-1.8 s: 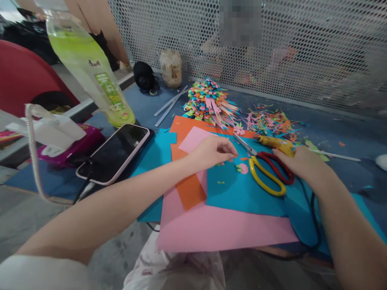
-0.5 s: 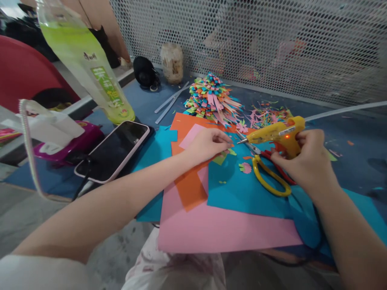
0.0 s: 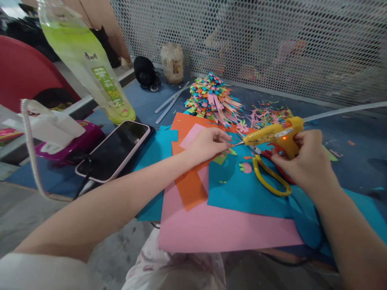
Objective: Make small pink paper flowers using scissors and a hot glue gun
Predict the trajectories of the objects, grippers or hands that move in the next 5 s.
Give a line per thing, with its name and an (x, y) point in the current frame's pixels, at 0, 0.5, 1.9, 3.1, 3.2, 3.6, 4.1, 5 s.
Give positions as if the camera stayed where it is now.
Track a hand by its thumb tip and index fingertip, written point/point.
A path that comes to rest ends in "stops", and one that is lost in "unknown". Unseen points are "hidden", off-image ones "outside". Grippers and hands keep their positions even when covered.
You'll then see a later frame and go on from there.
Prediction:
yellow hot glue gun: (278, 134) (278, 134) (283, 143) stops
tiny orange paper petal: (233, 146) (233, 146) (237, 149) (236, 150) (236, 151) (236, 151) (236, 152) (240, 158)
left hand: (228, 147)/(232, 144) (228, 147)/(232, 143) (235, 149)/(235, 147) (236, 150)/(235, 148) (235, 150)/(235, 148) (234, 151)/(235, 149) (233, 154)/(236, 149) (235, 158)/(242, 150)
right hand: (271, 153)/(295, 141) (272, 152)/(297, 142) (279, 147)/(289, 143) (245, 169)/(243, 164) (247, 168)/(242, 165) (254, 159)/(246, 158) (249, 159)/(248, 153) (249, 160)/(250, 156)

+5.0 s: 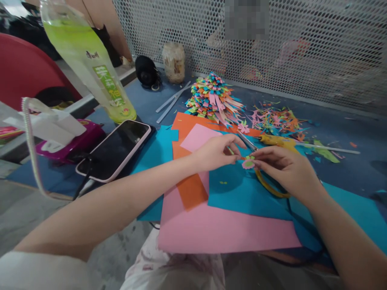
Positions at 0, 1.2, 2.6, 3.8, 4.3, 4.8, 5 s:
left hand: (235, 159)/(243, 151) (236, 159)/(246, 151) (240, 159)/(248, 153) (245, 154)/(249, 153) (242, 162)/(252, 153) stops

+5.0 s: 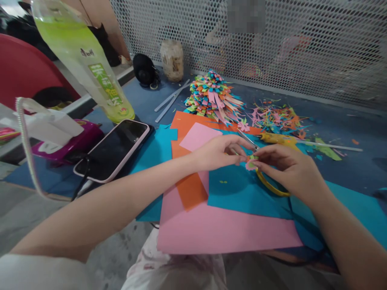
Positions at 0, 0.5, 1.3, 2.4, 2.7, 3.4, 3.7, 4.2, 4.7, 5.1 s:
left hand: (242, 162)/(253, 153) (245, 152)/(253, 151) (243, 157)/(249, 153) (244, 162)/(257, 154) (245, 161)/(256, 154) (246, 163)/(255, 153) (245, 160)/(255, 152) (249, 155)/(257, 151) stops
right hand: (250, 162)/(253, 159) (250, 163)/(254, 159) (250, 165)/(255, 162) (250, 165)/(257, 164) (251, 165)/(256, 164) stops

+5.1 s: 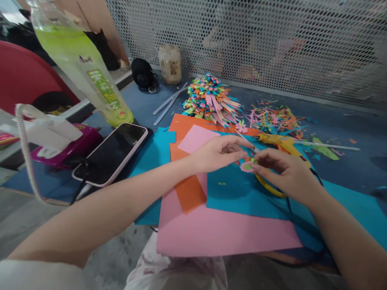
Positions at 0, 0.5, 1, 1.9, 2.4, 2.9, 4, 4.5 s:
small pink paper flower with green petals: (248, 166) (250, 167) (251, 165) (250, 162) (255, 155) (251, 158) (251, 160) (255, 158)
left hand: (247, 155)/(254, 152) (249, 158)/(253, 154) (247, 154)/(254, 150) (242, 155)/(254, 149) (233, 155)/(247, 147) (239, 160)/(245, 156) (247, 150)/(245, 153) (243, 157)/(245, 161)
right hand: (246, 167)/(252, 167) (248, 166)/(254, 168) (249, 166)/(254, 167) (250, 163)/(254, 164) (260, 155)/(262, 156) (254, 158)/(257, 158) (255, 160)/(257, 160) (259, 156)/(260, 158)

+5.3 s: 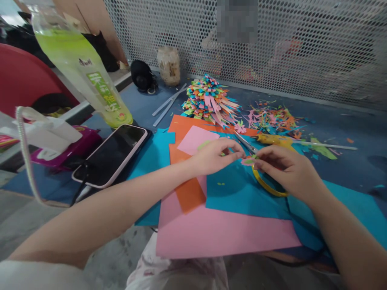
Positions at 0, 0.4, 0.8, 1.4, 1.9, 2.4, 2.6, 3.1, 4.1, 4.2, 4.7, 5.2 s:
small pink paper flower with green petals: (249, 161) (248, 160) (248, 161) (248, 162) (247, 162) (253, 160) (252, 156) (260, 157) (247, 165) (245, 166) (242, 172) (242, 172)
left hand: (242, 154)/(242, 159) (245, 150)/(241, 155) (242, 150)/(241, 155) (241, 153)/(241, 157) (241, 149)/(240, 154) (239, 140)/(232, 150) (245, 146)/(231, 156) (240, 162)/(251, 148) (238, 152)/(238, 136) (237, 152)/(237, 137) (235, 150)/(233, 138) (237, 150)/(233, 138)
right hand: (252, 161)/(253, 161) (252, 161)/(253, 162) (252, 162)/(253, 162) (253, 163)/(252, 164) (253, 163)/(251, 164) (257, 160)/(255, 159) (258, 156)/(258, 157) (263, 156)/(266, 159) (252, 164)/(249, 166) (250, 167)/(246, 167) (280, 143)/(284, 142) (272, 147)/(289, 155)

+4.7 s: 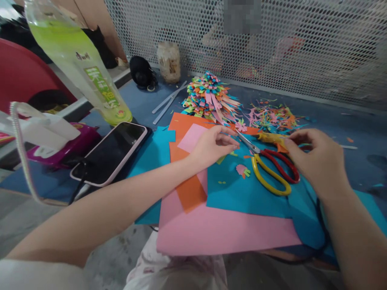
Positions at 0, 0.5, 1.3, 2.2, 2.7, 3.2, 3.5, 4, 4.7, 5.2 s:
yellow hot glue gun: (279, 141) (282, 143) (286, 124) (282, 124) (291, 127) (293, 128) (288, 129) (282, 130) stops
tiny orange paper petal: (238, 147) (239, 148) (238, 147) (233, 142) (232, 139) stops
left hand: (236, 148)/(234, 136) (238, 149)/(235, 136) (236, 149)/(232, 138) (231, 144)/(227, 134) (231, 139)/(225, 132) stops
right hand: (282, 142)/(285, 141) (273, 146)/(290, 154) (284, 143)/(295, 141) (266, 142)/(300, 136) (268, 148)/(295, 135) (277, 146)/(296, 138) (275, 146)/(294, 144) (271, 148)/(291, 147) (272, 149)/(294, 148) (273, 149)/(295, 149)

